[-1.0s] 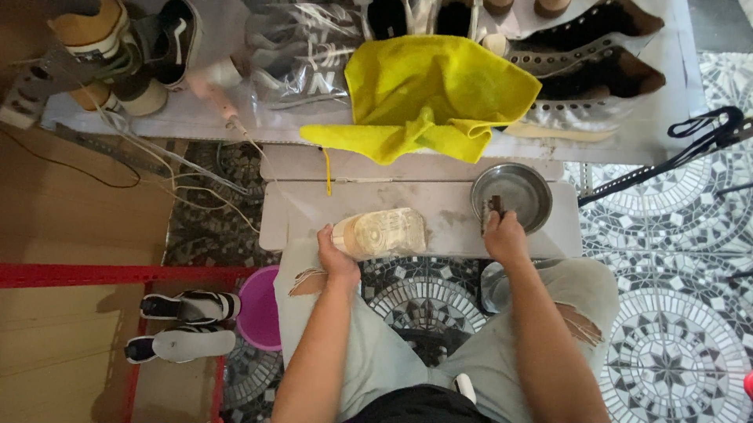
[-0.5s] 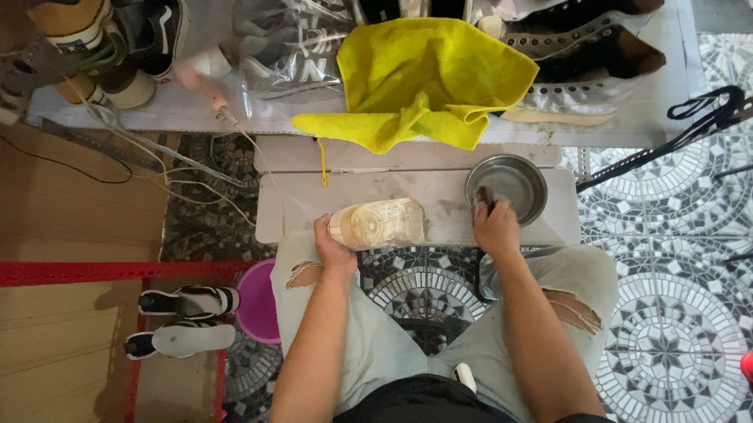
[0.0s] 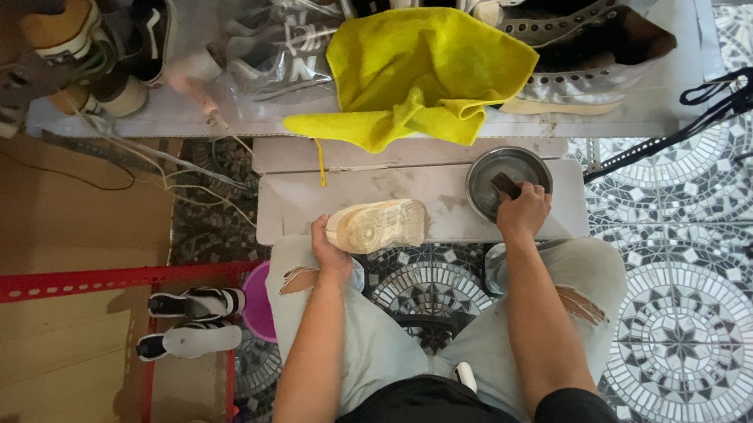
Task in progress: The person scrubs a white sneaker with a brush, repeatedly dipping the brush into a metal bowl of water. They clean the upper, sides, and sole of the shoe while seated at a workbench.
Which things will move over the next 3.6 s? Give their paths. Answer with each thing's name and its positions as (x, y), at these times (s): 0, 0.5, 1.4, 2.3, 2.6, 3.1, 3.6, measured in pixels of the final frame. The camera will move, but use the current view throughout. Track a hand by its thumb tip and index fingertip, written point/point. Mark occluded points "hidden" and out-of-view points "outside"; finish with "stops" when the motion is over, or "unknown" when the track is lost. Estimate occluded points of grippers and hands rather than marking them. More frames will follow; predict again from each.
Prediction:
dark brown scrub brush: (507, 187) (509, 180) (501, 190) (394, 242) (389, 243) (410, 229) (431, 218)
left hand: (324, 215)/(340, 212) (329, 214)/(342, 213) (346, 213)/(357, 212) (356, 227)/(360, 228) (355, 227)/(360, 229) (356, 229)/(359, 233) (356, 237)/(362, 237)
right hand: (506, 193)/(519, 188) (504, 187)/(519, 184) (493, 195)/(508, 192) (387, 252)/(397, 255) (382, 254)/(396, 256) (408, 241)/(412, 240) (429, 224)/(431, 230)

